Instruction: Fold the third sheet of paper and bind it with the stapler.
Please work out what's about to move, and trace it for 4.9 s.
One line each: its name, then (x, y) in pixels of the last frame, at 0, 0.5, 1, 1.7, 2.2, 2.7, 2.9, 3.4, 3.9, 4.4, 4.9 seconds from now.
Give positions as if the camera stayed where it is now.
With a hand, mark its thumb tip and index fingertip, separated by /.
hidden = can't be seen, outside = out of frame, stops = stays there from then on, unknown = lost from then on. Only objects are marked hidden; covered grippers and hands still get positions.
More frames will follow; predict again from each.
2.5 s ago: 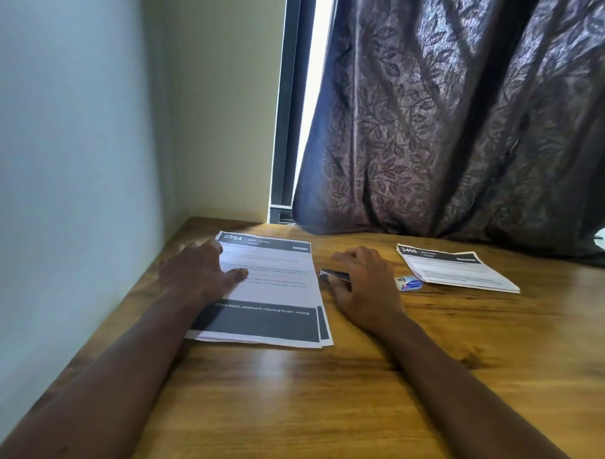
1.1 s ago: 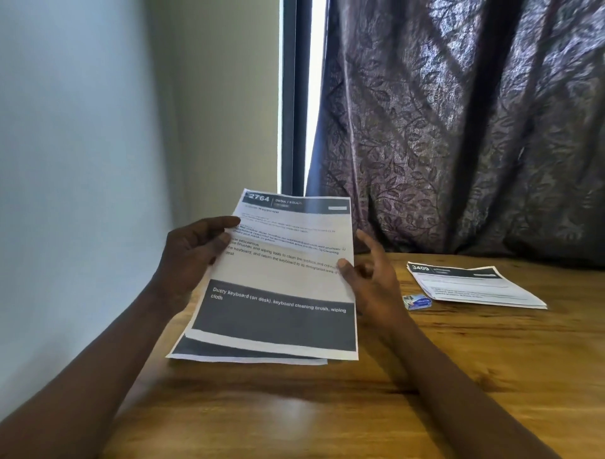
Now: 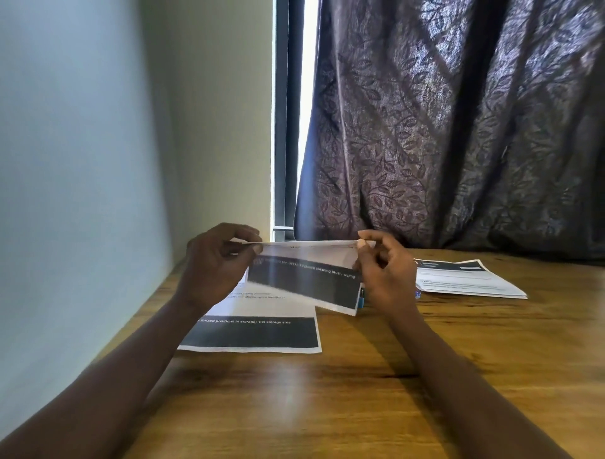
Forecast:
printed paper sheet numbered 2764: (305, 268) (314, 282) (304, 311) (313, 330) (302, 335) (317, 340) (320, 342) (323, 340) (306, 340) (322, 343) (323, 342)
left hand: (256, 250)/(253, 242) (257, 264)/(264, 270) (261, 270)/(267, 265) (270, 288)/(274, 285) (290, 298)/(288, 281) (345, 357)/(333, 309) (348, 365)/(334, 310) (339, 355)/(326, 303) (310, 335)/(303, 300) stops
right hand: (363, 240)/(361, 234) (353, 262)/(357, 243) (334, 277)/(328, 262) (350, 291)/(332, 284) (335, 304)/(328, 298) (333, 309)/(331, 301) (334, 310)/(331, 298) (336, 315)/(330, 297) (321, 327)/(332, 305) (337, 319)/(349, 301) (350, 301)/(351, 300)

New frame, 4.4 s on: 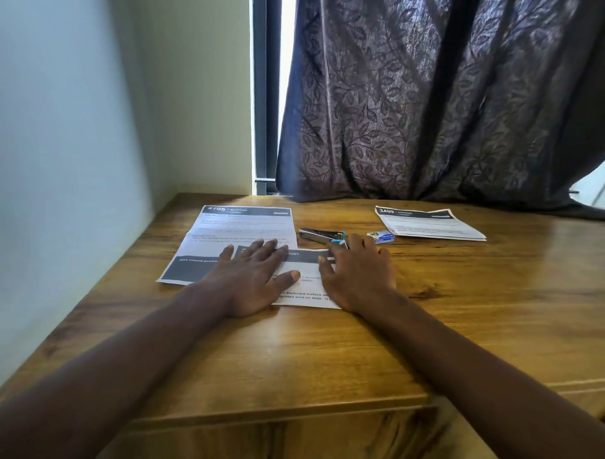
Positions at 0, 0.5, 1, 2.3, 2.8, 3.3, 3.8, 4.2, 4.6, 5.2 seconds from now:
printed paper sheet numbered 2764: (304, 278) (305, 278) (328, 272) (368, 267) (367, 265) (367, 265) (365, 268) (364, 268) (363, 269) (367, 273)
metal stapler with blue tip: (323, 238) (323, 238) hidden (285, 209) (293, 226) (299, 231) (296, 235) (295, 236) (296, 236) (299, 239)
left hand: (295, 272)/(288, 241) (297, 270)/(288, 241) (298, 222)/(302, 215) (289, 214)/(290, 206) (293, 227)/(303, 219) (300, 231)/(309, 224) (299, 234)/(308, 228) (297, 236)/(306, 230) stops
right hand: (319, 257)/(330, 242) (330, 242)/(332, 241) (351, 216)/(367, 193) (337, 228)/(342, 232) (343, 225)/(346, 226) (337, 228)/(339, 226) (330, 233)/(330, 231) (324, 235)/(326, 230) (317, 242)/(322, 226) (320, 242)/(321, 228)

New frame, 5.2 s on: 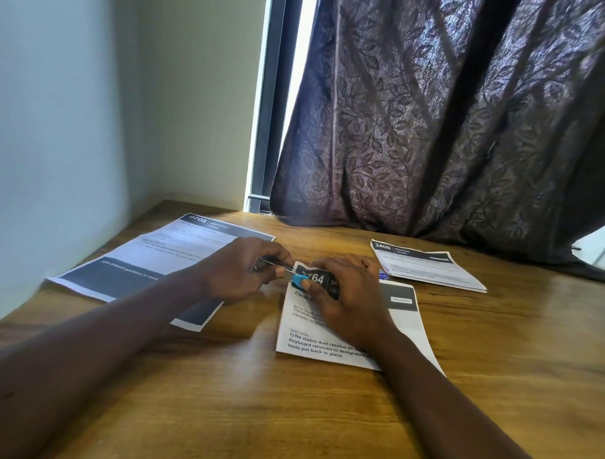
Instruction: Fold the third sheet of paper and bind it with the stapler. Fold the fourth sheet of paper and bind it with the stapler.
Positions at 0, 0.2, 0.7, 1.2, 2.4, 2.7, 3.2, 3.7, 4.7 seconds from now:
printed paper sheet numbered 2764: (354, 320) (354, 317) (360, 312) (377, 270) (425, 266) (418, 262) (424, 264) stops
printed paper sheet numbered 2705: (168, 262) (168, 262) (168, 262) (168, 262) (168, 262) (168, 262) (168, 262) (168, 262) (186, 266)
metal stapler with blue tip: (282, 270) (282, 267) (281, 273) hidden (272, 279) stops
left hand: (282, 269)/(294, 263) (281, 266)/(291, 256) (283, 266)/(281, 241) (316, 249)/(318, 240) (348, 289)/(335, 264) (349, 290)/(335, 268) (349, 290)/(333, 267) (349, 288)/(338, 268) (190, 239)/(159, 227)
right hand: (304, 277)/(308, 260) (306, 271)/(313, 254) (329, 258)/(326, 258) (419, 239)/(462, 221) (474, 252)/(491, 248) (410, 272)/(407, 248) (404, 279)/(393, 265) (408, 278)/(396, 260) (264, 267)/(267, 277)

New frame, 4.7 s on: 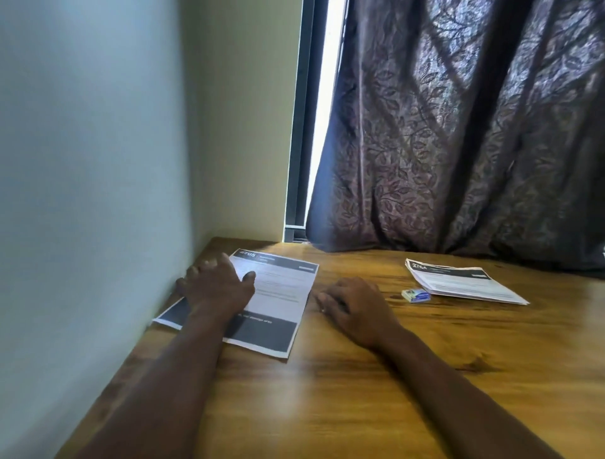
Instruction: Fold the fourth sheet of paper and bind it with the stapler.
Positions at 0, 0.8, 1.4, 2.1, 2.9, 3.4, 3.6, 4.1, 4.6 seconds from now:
printed paper sheet numbered 2705: (253, 298) (268, 298) (277, 262) (311, 256) (331, 264) (328, 288) (321, 300) (333, 312) (358, 324)
left hand: (252, 273)/(223, 265) (238, 267)/(237, 253) (234, 235)/(239, 211) (274, 257)/(270, 234) (292, 279)/(303, 272) (320, 275)/(306, 246) (288, 251)/(278, 231) (296, 269)/(302, 261) (323, 275)/(328, 268)
right hand: (323, 295)/(323, 304) (313, 301)/(317, 291) (326, 274)/(327, 253) (356, 254)/(357, 246) (363, 252)/(381, 241) (360, 270)/(371, 241) (354, 275)/(348, 248) (355, 269)/(354, 250) (330, 280)/(323, 264)

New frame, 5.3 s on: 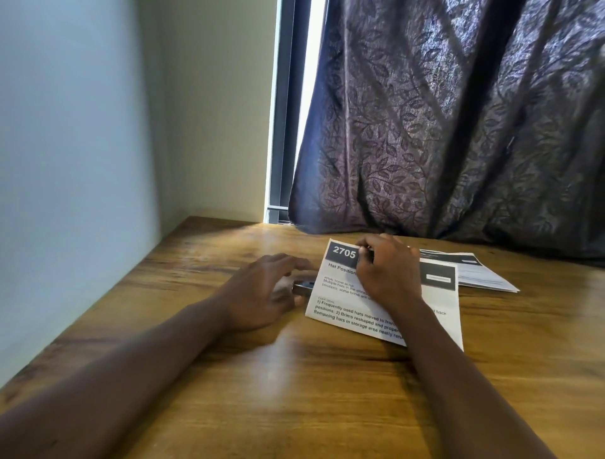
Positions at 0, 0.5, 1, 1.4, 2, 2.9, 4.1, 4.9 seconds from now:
printed paper sheet numbered 2705: (383, 295) (356, 297) (333, 299) (339, 301) (333, 308) (331, 306) (323, 303) (322, 306)
metal stapler with blue tip: (303, 288) (254, 267) (241, 273) (241, 273) (241, 273) (253, 264) (256, 267) (255, 271)
left hand: (302, 297)/(313, 262) (256, 275)/(254, 263) (315, 289)/(312, 284) (318, 315)/(315, 307) (335, 332)/(322, 303) (265, 268)/(252, 252) (269, 268)/(270, 262) (263, 270)/(268, 265)
right hand: (364, 245)/(359, 244) (343, 246)/(338, 245) (316, 254)/(312, 254) (315, 258)/(311, 253) (326, 269)/(330, 274) (312, 263)/(309, 263) (288, 262)/(287, 259) (284, 269)/(283, 261)

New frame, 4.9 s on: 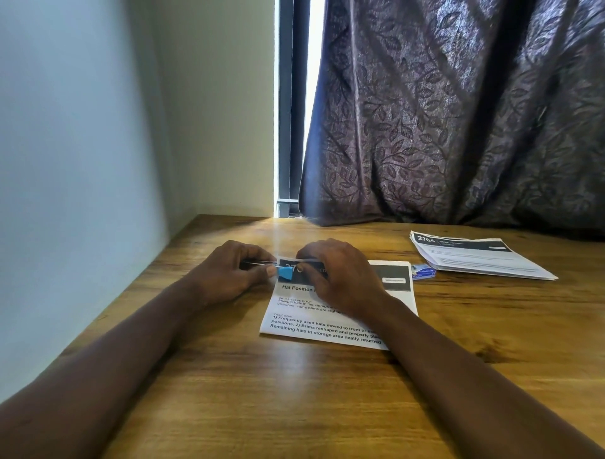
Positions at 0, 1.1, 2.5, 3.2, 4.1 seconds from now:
printed paper sheet numbered 2705: (340, 303) (356, 297) (473, 253) (485, 252) (485, 252)
metal stapler with blue tip: (267, 269) (280, 269) (280, 269) (287, 261) (542, 317)
small blue and white staple box: (423, 272) (423, 272) (423, 272) hidden (590, 321)
left hand: (275, 267)/(281, 261) (291, 249)/(284, 240) (412, 268)/(389, 250) (282, 273)/(266, 247) (508, 312)/(479, 275)
right hand: (297, 265)/(296, 257) (327, 240)/(326, 236) (538, 253)/(542, 247) (424, 287)/(396, 266) (573, 316)/(575, 320)

